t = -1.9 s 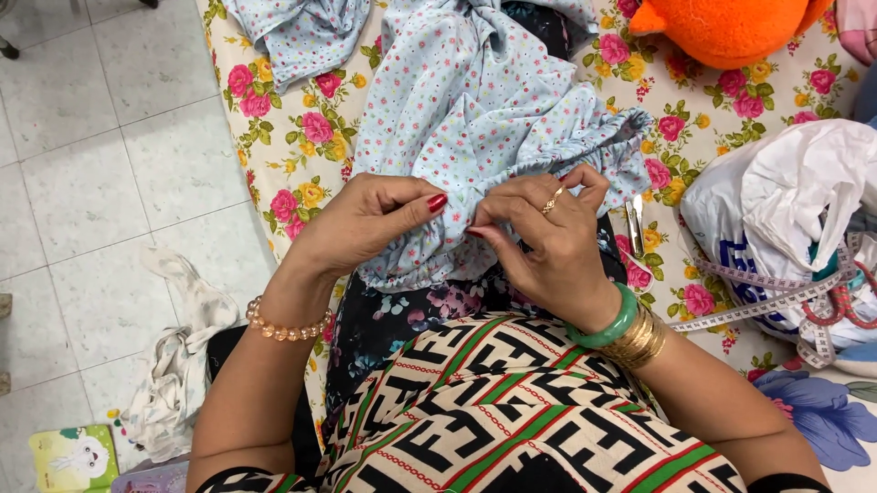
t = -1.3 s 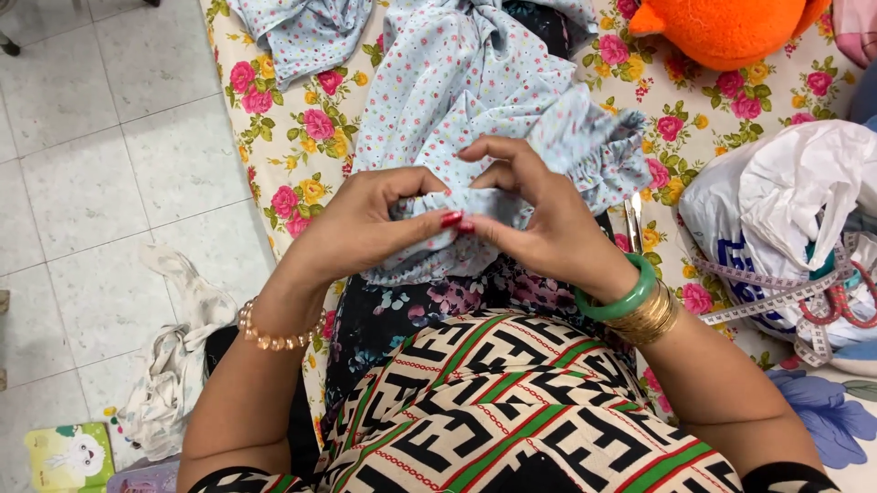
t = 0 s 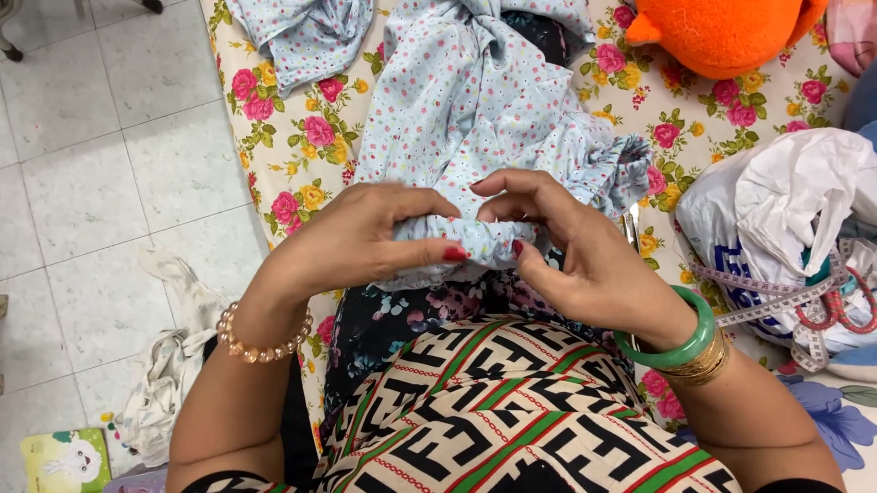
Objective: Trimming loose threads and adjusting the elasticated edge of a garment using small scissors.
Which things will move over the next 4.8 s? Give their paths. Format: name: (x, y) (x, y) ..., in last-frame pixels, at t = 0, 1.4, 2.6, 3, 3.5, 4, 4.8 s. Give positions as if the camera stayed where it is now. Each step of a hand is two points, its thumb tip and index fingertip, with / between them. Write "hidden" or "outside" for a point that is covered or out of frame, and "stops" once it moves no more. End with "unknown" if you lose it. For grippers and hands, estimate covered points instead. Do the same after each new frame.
left hand: (452, 256)/(450, 222) (451, 195)/(449, 215) (476, 211)/(478, 220) (472, 210)/(476, 204) (480, 209)/(482, 217) (478, 210)/(491, 205) (432, 191)/(427, 134)
right hand: (529, 258)/(486, 189) (705, 173)/(732, 154) (503, 213)/(523, 226) (502, 224)/(524, 228) (506, 207)/(502, 208) (598, 200)/(603, 191) (502, 185)/(512, 173)

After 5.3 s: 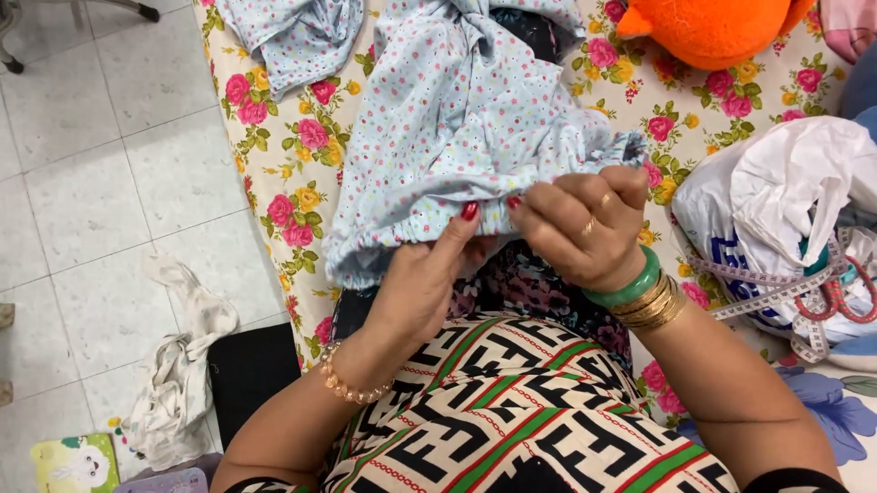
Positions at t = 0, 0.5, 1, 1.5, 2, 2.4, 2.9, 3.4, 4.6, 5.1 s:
left hand: (468, 217)/(497, 230) (467, 213)/(466, 274) (465, 223)/(478, 212) (460, 207)/(473, 208) (487, 232)/(482, 214) (483, 241)/(473, 272) (494, 228)/(494, 210) (407, 187)/(407, 172) (444, 219)/(457, 211) (456, 232)/(467, 222)
right hand: (509, 202)/(515, 213) (528, 245)/(532, 211) (508, 203)/(504, 184) (513, 199)/(515, 167) (508, 217)/(501, 212) (510, 212)/(506, 213) (540, 211)/(539, 208) (557, 207)/(545, 200) (516, 175)/(528, 131) (500, 214)/(497, 217)

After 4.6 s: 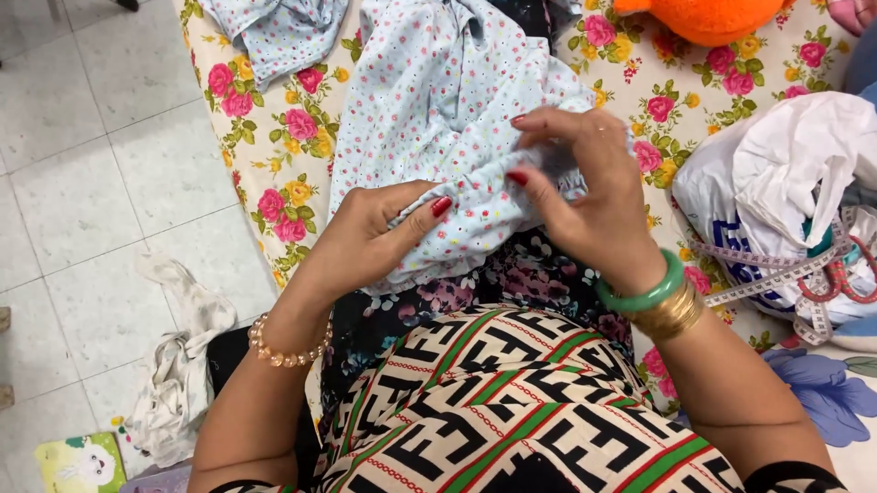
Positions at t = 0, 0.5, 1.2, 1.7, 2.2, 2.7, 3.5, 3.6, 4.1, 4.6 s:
left hand: (437, 214)/(451, 205) (449, 227)/(461, 217) (438, 208)/(426, 243) (445, 208)/(449, 261) (445, 206)/(454, 251) (455, 205)/(469, 245) (436, 233)/(465, 224) (441, 236)/(467, 232) (411, 236)/(434, 221) (461, 251)/(459, 245)
right hand: (510, 166)/(520, 121) (494, 208)/(491, 211) (612, 138)/(617, 126) (501, 225)/(487, 223) (494, 219)/(495, 229) (496, 201)/(487, 205) (562, 183)/(554, 194) (550, 184)/(538, 198) (488, 229)/(474, 198) (519, 169)/(512, 153)

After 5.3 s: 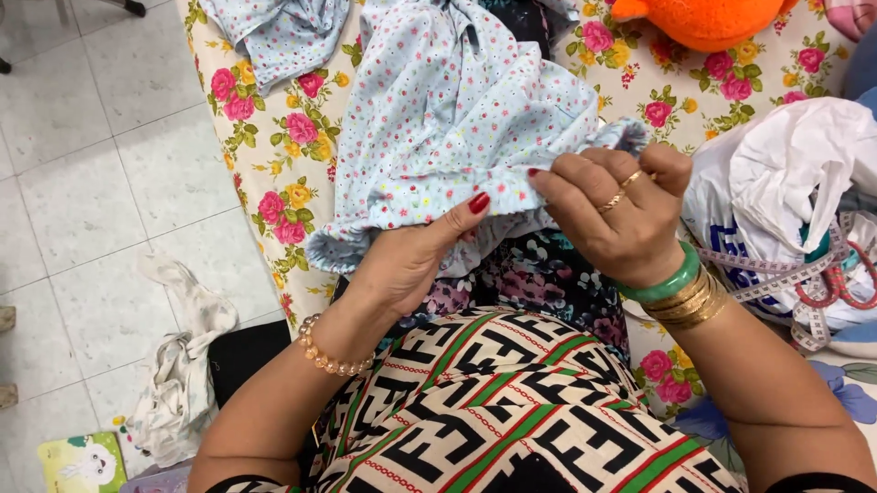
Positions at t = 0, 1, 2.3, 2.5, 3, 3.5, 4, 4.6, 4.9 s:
left hand: (474, 214)/(486, 205) (474, 230)/(480, 203) (460, 209)/(474, 201) (455, 206)/(470, 210) (469, 213)/(480, 199) (461, 208)/(474, 211) (471, 214)/(466, 182) (447, 194)/(467, 232) (452, 208)/(473, 240)
right hand: (544, 165)/(537, 169) (505, 202)/(494, 184) (508, 193)/(505, 180) (535, 179)/(537, 160) (513, 195)/(512, 181) (566, 158)/(537, 143) (509, 185)/(503, 185) (527, 180)/(525, 202) (559, 179)/(553, 199)

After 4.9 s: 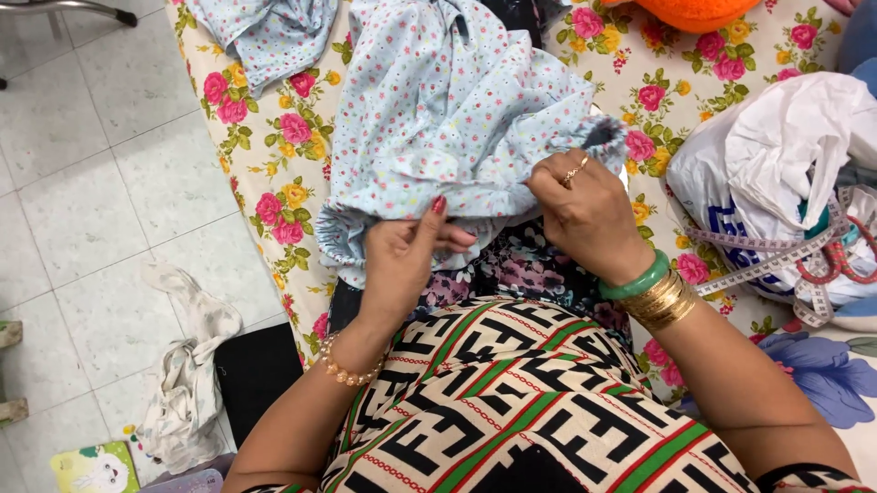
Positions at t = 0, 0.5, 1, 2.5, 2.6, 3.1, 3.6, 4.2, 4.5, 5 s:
light blue dotted pants with elastic waistband: (459, 129) (452, 130) (455, 129) (443, 129) (440, 131) stops
left hand: (439, 207)/(462, 238) (399, 249)/(402, 275) (420, 191)/(438, 156) (436, 242)/(443, 258) (442, 247)/(440, 271) (444, 243)/(435, 269) (443, 243)/(439, 267) (441, 227)/(418, 259) (440, 238)/(457, 257) (415, 250)/(437, 256)
right hand: (545, 172)/(540, 192) (475, 200)/(486, 174) (506, 216)/(501, 181) (512, 194)/(486, 157) (507, 199)/(487, 163) (478, 243)/(486, 239) (483, 231)/(483, 232) (580, 182)/(582, 164) (568, 186)/(561, 190) (514, 189)/(460, 159)

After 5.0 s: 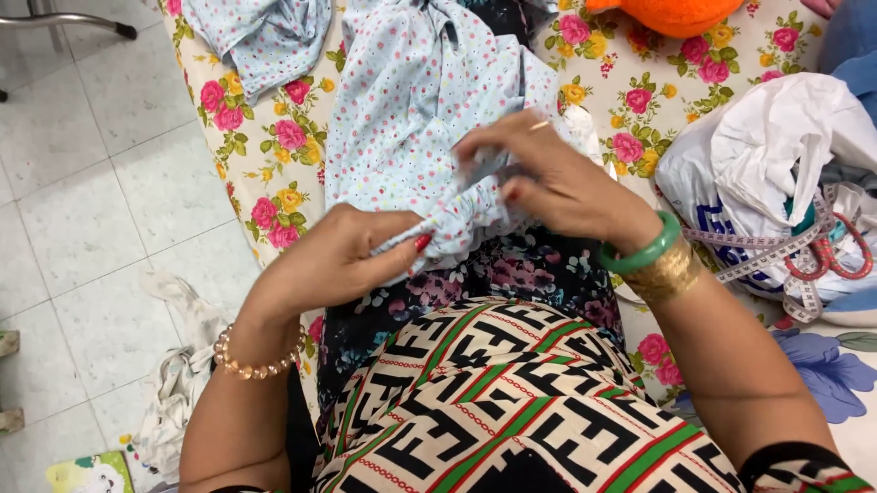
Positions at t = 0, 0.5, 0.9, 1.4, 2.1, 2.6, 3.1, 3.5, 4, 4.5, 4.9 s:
light blue dotted pants with elastic waistband: (438, 129) (437, 133) (439, 136) (440, 133) (446, 131) (448, 131) (449, 132) (448, 132) (448, 134) (454, 140) (438, 138)
left hand: (410, 242)/(432, 249) (512, 318)/(518, 319) (434, 151)/(427, 172) (429, 201)/(424, 185) (427, 182)/(446, 183) (428, 182)/(449, 187) (428, 180)/(443, 189) (439, 173)/(445, 191) (398, 173)/(395, 225) (361, 240)/(368, 275) (374, 196)/(406, 181)
right hand: (505, 179)/(453, 153) (488, 172)/(486, 173) (524, 169)/(519, 183) (492, 241)/(484, 225) (479, 194)/(482, 180) (479, 194)/(479, 182) (508, 178)/(499, 174) (533, 190)/(525, 196) (553, 185)/(530, 187) (482, 246)/(497, 211) (459, 225)/(446, 191)

